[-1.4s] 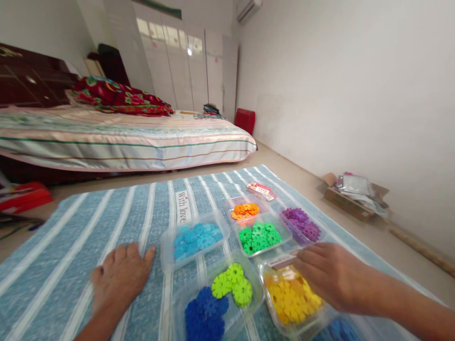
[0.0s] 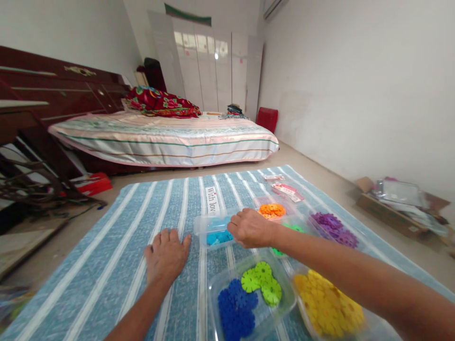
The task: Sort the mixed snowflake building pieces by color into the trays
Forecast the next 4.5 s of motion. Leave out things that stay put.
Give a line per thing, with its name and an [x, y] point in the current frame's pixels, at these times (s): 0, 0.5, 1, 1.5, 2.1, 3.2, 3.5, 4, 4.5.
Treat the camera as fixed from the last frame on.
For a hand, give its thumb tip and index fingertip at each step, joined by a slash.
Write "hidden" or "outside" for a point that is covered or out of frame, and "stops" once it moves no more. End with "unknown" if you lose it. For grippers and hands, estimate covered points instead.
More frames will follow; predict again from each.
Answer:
translucent plastic lid: [215, 224] [272, 185] hidden hidden hidden hidden hidden hidden hidden
clear tray for light blue pieces: [219, 236] [219, 236] [226, 233] [247, 234] [248, 249] [216, 224] stops
clear tray for navy and lime pieces: [250, 295] [250, 295] [250, 295] [250, 295] [250, 295] [250, 295] [246, 305] outside outside
pile of colorful snowflake pieces: [248, 296] [248, 296] [248, 296] [248, 296] [248, 296] [248, 296] [246, 305] outside outside
left hand: [187, 237]/[176, 232] [187, 238]/[176, 234] [185, 239]/[175, 235] [185, 243]/[179, 238] [208, 293]/[213, 280] [217, 269]/[213, 273] [221, 311]/[217, 317] outside [172, 329]/outside
right hand: [235, 234]/[235, 232] [271, 195]/[275, 195] [246, 208]/[249, 208] [271, 200]/[272, 203] [282, 228]/[284, 236] [291, 275]/[293, 277] [280, 287]/[278, 274] outside [248, 318]/[259, 323]

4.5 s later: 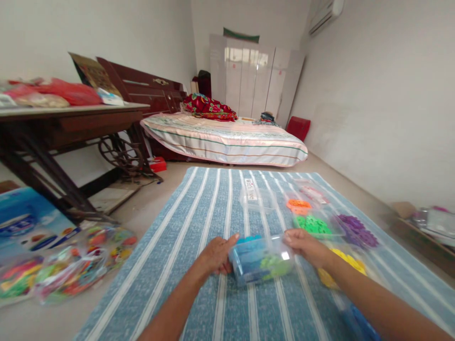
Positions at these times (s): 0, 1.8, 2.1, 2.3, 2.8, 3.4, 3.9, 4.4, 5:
clear tray for navy and lime pieces: [262, 259] hidden [185, 215] stops
clear tray for green pieces: [314, 226] [314, 226] [316, 219] [317, 214] [271, 223] [281, 201] [315, 215] [319, 220] [319, 220]
clear tray for orange pieces: [299, 206] [299, 206] [299, 206] [299, 206] [299, 206] [299, 206] [299, 206] [301, 193] [263, 221]
right hand: [284, 241]/[289, 250] [336, 224]/[336, 223] unknown

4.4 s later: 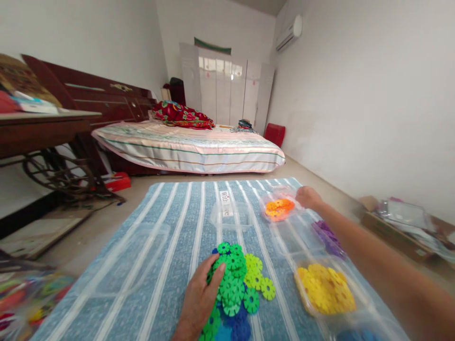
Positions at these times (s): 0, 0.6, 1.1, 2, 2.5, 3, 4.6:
clear tray for orange pieces: [279, 207] [235, 256] [257, 217] [281, 210] stops
clear tray for yellow pieces: [326, 290] [326, 290] [326, 290] [326, 290] [322, 289] [238, 257] [326, 282]
right hand: [298, 195]/[299, 196] [252, 236]/[253, 236] [274, 209]/[274, 206] [341, 262]/[348, 265] [340, 258]/[340, 264] [250, 238]/[248, 232] [380, 287]/[404, 303]

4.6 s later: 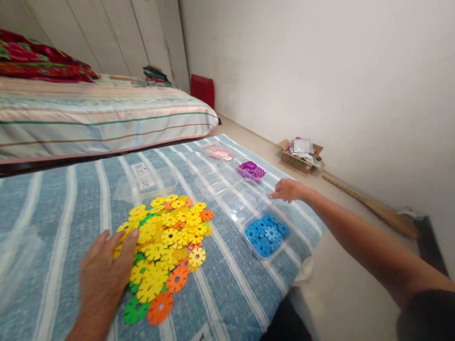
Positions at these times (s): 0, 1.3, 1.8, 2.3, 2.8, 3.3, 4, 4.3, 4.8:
clear tray for blue pieces: [267, 235] hidden [130, 239] [215, 220] [261, 247] [261, 247] [261, 247] hidden hidden
clear tray for purple pieces: [251, 172] [251, 172] [251, 172] [251, 172] [251, 172] [230, 185] [174, 218] [155, 227] [169, 220]
left hand: [133, 241]/[138, 234] [119, 256]/[117, 241] [119, 250]/[109, 241] [142, 246]/[123, 236] [124, 239]/[115, 231] [161, 239]/[153, 227] [135, 262]/[139, 248] [131, 262]/[122, 249] [127, 252]/[116, 243]

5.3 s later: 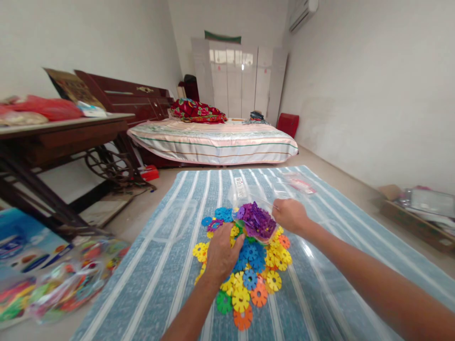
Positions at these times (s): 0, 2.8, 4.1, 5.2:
left hand: [241, 236]/[235, 225] [231, 251]/[221, 230] unknown

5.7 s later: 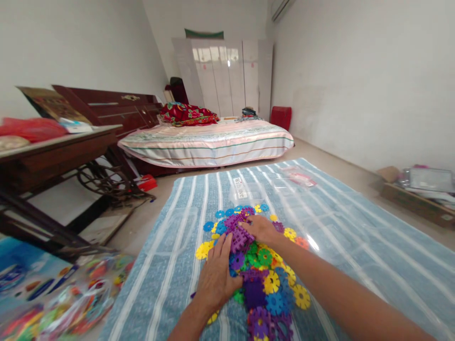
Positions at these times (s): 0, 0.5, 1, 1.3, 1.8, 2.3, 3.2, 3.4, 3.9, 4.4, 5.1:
pile of colorful snowflake pieces: [250, 267] [254, 271] [252, 266] [251, 264] [251, 260] [251, 260] [253, 252] stops
small bunch of purple pieces: hidden hidden hidden hidden hidden [272, 250] [281, 243] [300, 232] [362, 201] [351, 211] [351, 211]
left hand: [238, 275]/[232, 235] [246, 248]/[241, 219] [253, 264]/[247, 234] [240, 257]/[241, 248] [235, 259]/[233, 250] [235, 258]/[232, 249] [235, 256]/[230, 245] [236, 256]/[230, 246] [235, 255]/[231, 248] [236, 258]/[232, 249] [240, 259]/[234, 255]
right hand: [240, 223]/[246, 229] [257, 224]/[259, 232] unknown

